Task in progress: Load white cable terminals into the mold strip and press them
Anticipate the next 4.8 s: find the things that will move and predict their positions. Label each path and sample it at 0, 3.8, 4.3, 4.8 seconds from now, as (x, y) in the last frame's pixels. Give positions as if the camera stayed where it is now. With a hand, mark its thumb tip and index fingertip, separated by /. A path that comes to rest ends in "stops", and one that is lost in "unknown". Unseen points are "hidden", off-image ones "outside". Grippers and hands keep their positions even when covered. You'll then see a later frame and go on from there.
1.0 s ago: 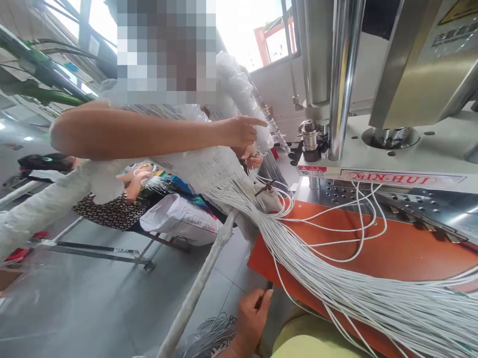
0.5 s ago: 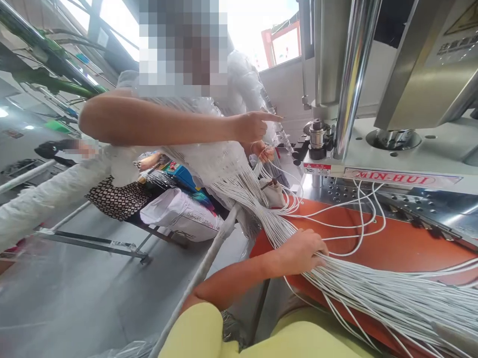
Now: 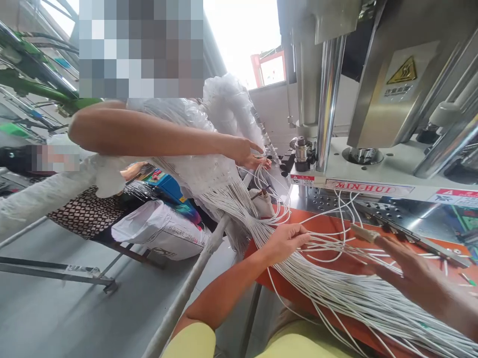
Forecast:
small bunch of white cables with green terminals: (321, 242) (373, 269) (365, 259) (362, 253)
left hand: (316, 237)/(310, 244) (397, 277)/(379, 277) (395, 266)/(377, 258) (393, 255)/(377, 260)
right hand: (364, 259)/(353, 232) (415, 253)/(390, 224) unknown

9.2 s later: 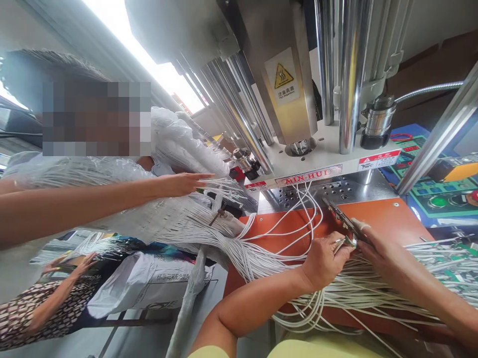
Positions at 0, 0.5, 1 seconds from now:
small bunch of white cables with green terminals: (334, 251) (331, 242) (317, 231)
left hand: (353, 248)/(353, 246) (354, 241)/(353, 239) (345, 229)/(339, 229)

